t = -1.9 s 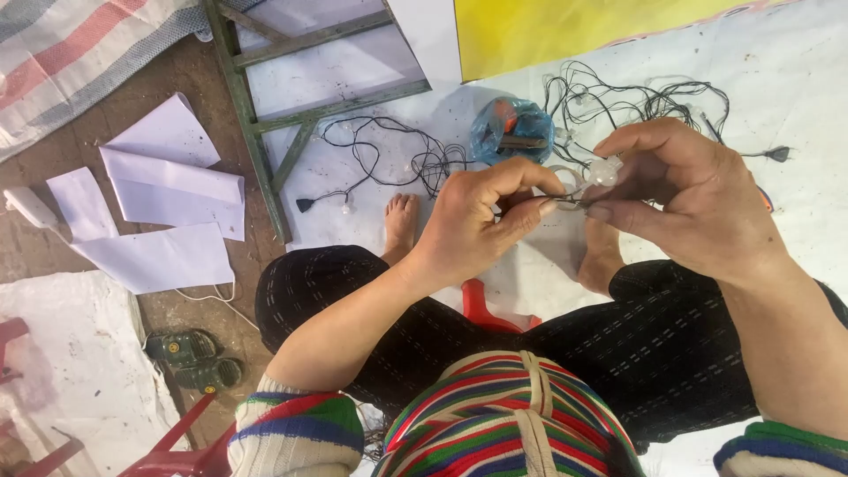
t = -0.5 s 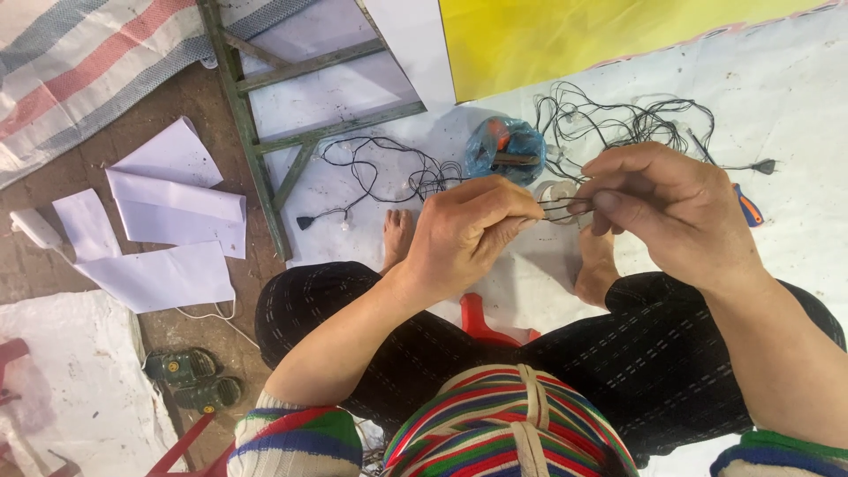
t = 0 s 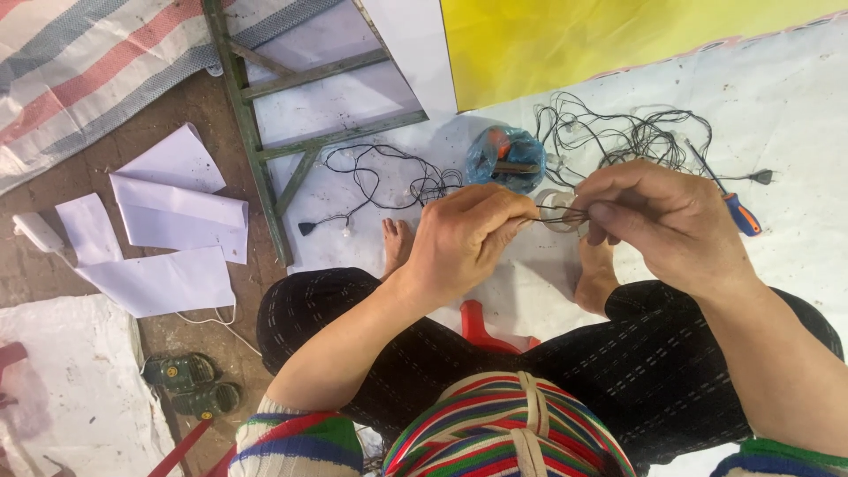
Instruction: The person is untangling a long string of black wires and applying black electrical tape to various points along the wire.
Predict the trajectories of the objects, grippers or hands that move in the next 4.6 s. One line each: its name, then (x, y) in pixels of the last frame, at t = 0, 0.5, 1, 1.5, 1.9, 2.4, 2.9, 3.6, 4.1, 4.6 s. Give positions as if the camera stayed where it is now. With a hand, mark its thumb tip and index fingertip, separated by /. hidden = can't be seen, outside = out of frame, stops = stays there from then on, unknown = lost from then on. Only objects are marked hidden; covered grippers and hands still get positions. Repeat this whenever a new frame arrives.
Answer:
black wire string of lights: (556, 213) (542, 216) (453, 192) (442, 172) (380, 168) (419, 178) (443, 204) (459, 203) stops
left hand: (524, 213)/(532, 212) (518, 214)/(522, 215) (449, 200)/(451, 196) (429, 169)/(435, 171) (367, 159)/(373, 163) (410, 187)/(414, 191) (433, 221)/(436, 226) (444, 217)/(450, 221) (456, 210)/(463, 216) (454, 213)/(461, 217)
right hand: (594, 209)/(578, 194) (578, 215)/(554, 213) (673, 143)/(663, 124) outside (696, 330)/(698, 324) (729, 144)/(713, 140) (517, 193)/(509, 177) (518, 177)/(514, 176) (511, 173)/(508, 177) (516, 164)/(531, 149)

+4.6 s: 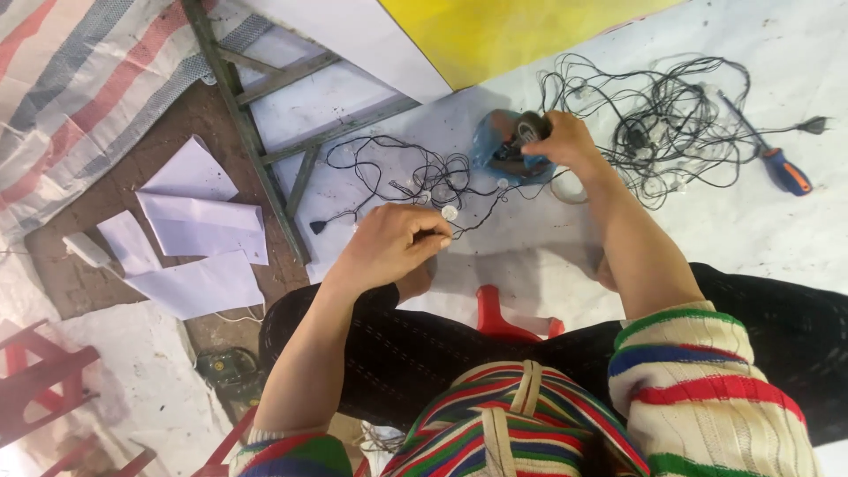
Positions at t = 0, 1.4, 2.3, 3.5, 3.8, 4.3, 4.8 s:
black wire string of lights: (454, 229) (442, 264) (441, 251) (433, 223) stops
black electrical tape roll: (533, 130) (498, 261) (507, 265) (474, 253) stops
left hand: (443, 237)/(451, 241) (478, 300)/(475, 224) (497, 309)/(478, 236) (495, 292)/(465, 259) (483, 287)/(475, 262) (489, 294)/(474, 262) (488, 294)/(466, 254)
right hand: (525, 151)/(542, 132) (512, 257)/(496, 213) (513, 229)/(508, 215) (514, 281)/(525, 265) (503, 271)/(512, 264) (506, 283)/(518, 269) (513, 282)/(523, 261)

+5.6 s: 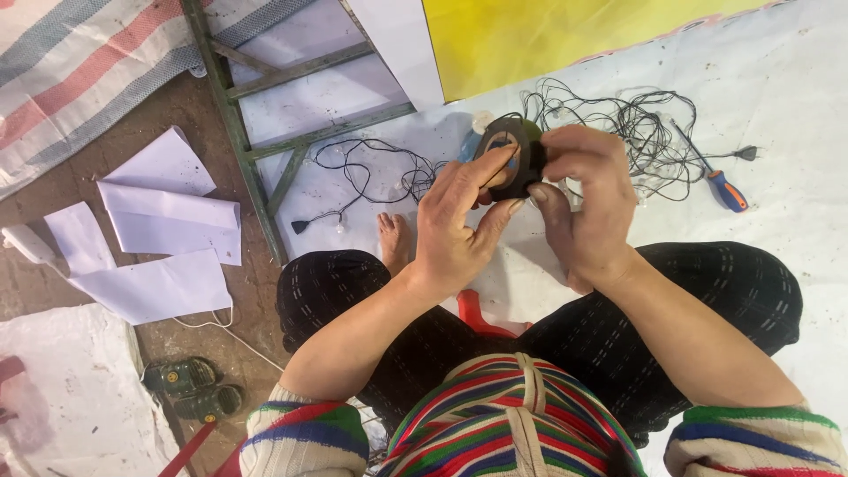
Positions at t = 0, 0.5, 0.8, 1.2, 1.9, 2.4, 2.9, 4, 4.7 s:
black wire string of lights: (482, 131) (476, 131) (466, 144) (460, 150) (478, 146) (456, 156) (460, 156) (469, 156) (482, 154)
black electrical tape roll: (510, 156) (509, 155) (511, 153) (507, 156) (497, 136) (511, 159) (517, 165) (527, 169) (544, 172)
left hand: (520, 195)/(510, 147) (517, 192)/(507, 144) (518, 190)/(508, 142) (519, 189)/(523, 145) (510, 168)/(487, 102) (519, 192)/(504, 152) (520, 201)/(507, 159) (531, 209)/(512, 168) (541, 206)/(518, 160)
right hand: (531, 179)/(544, 161) (524, 181)/(540, 181) (546, 166)/(551, 158) (554, 153)/(556, 168) (524, 221)/(522, 222) (543, 170)/(549, 166) (546, 164)/(552, 171) (566, 186)/(566, 178) (582, 206)/(568, 213)

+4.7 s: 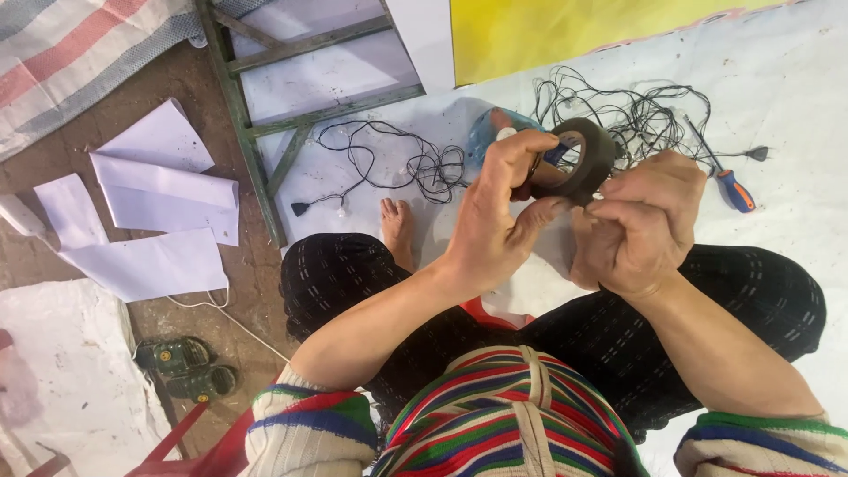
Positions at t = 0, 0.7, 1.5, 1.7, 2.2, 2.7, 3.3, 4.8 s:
black wire string of lights: (509, 139) (467, 134) (493, 163) (482, 157) (463, 159) (467, 189) (495, 206) (556, 215)
black electrical tape roll: (574, 160) (549, 199) (474, 240) (476, 216) (484, 229) (487, 257) (504, 251) (521, 214)
left hand: (567, 196)/(548, 146) (452, 130)/(467, 109) (480, 166)/(504, 178) (465, 164)/(490, 173) (459, 170)/(470, 147) (458, 177)/(472, 162) (489, 217)/(491, 220) (553, 247)/(543, 194)
right hand: (614, 198)/(596, 205) (573, 226)/(568, 220) (480, 236)/(479, 234) (487, 219)/(486, 222) (492, 222)/(490, 220) (487, 235)/(484, 237) (512, 227)/(509, 230) (568, 222)/(563, 212)

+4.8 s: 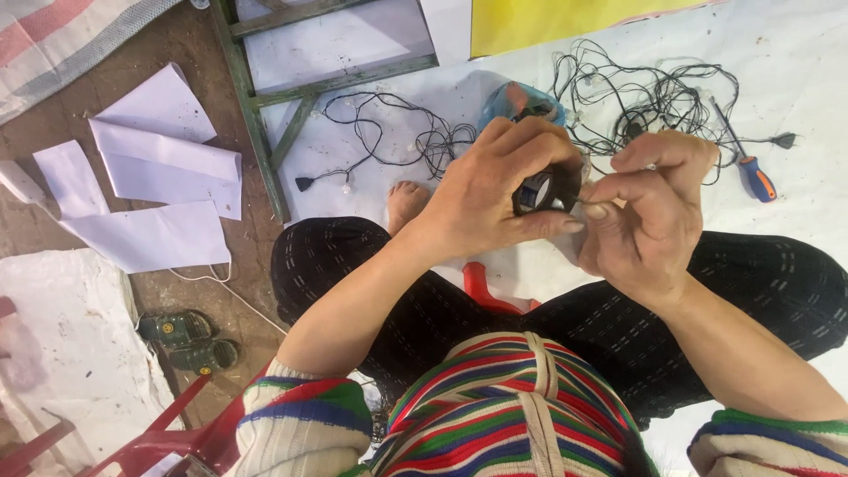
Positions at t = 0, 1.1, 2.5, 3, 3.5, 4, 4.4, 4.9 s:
black wire string of lights: (584, 193) (583, 176) (569, 177) (563, 169) (554, 194) (569, 199) (569, 180) (584, 175)
black electrical tape roll: (546, 191) (549, 219) (547, 213) (546, 210) (530, 227) (545, 240) (531, 198) (552, 200)
left hand: (581, 227)/(571, 171) (570, 196)/(584, 198) (568, 199)/(576, 190) (554, 189)/(561, 179) (539, 199)/(547, 197) (532, 211)/(538, 211) (544, 210)/(547, 203) (562, 224)/(565, 214)
right hand: (597, 201)/(590, 191) (594, 209)/(589, 200) (587, 178)/(583, 181) (578, 177)/(608, 135) (555, 209)/(559, 199) (576, 214)/(577, 211) (567, 233)/(579, 194) (574, 228)/(572, 235)

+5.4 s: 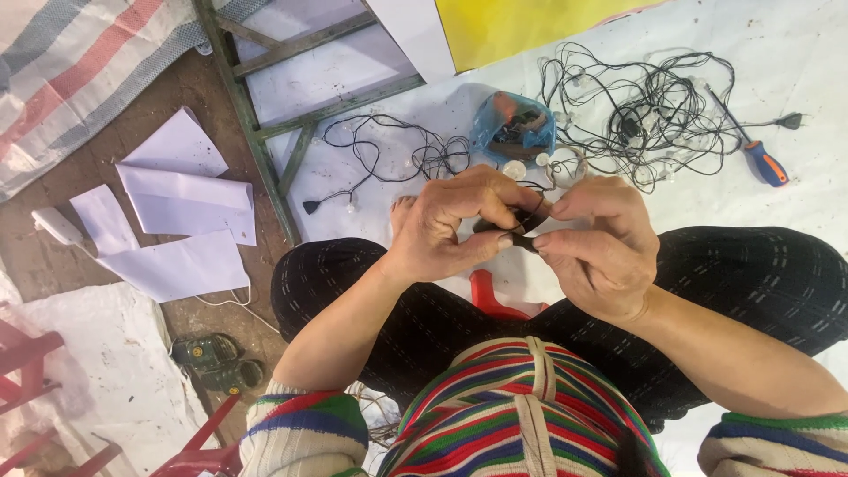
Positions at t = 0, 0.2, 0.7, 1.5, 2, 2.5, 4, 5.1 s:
black wire string of lights: (537, 189) (540, 190) (532, 192) (526, 198) (527, 198) (527, 204) (524, 203) (488, 208)
black electrical tape roll: (510, 219) (519, 228) (509, 224) (518, 242) (522, 235) (524, 234) (515, 223) (485, 247)
left hand: (518, 245)/(518, 234) (518, 236)/(521, 233) (505, 203)/(520, 197) (514, 247)/(508, 254) (514, 242)/(509, 251) (516, 246)/(513, 260) (517, 218)/(527, 177) (467, 219)/(474, 190)
right hand: (543, 238)/(538, 243) (546, 235)/(539, 239) (542, 235)/(533, 245) (538, 241)/(537, 240) (536, 242)/(539, 240) (541, 239)/(543, 242) (535, 205)/(539, 201) (508, 218)/(496, 209)

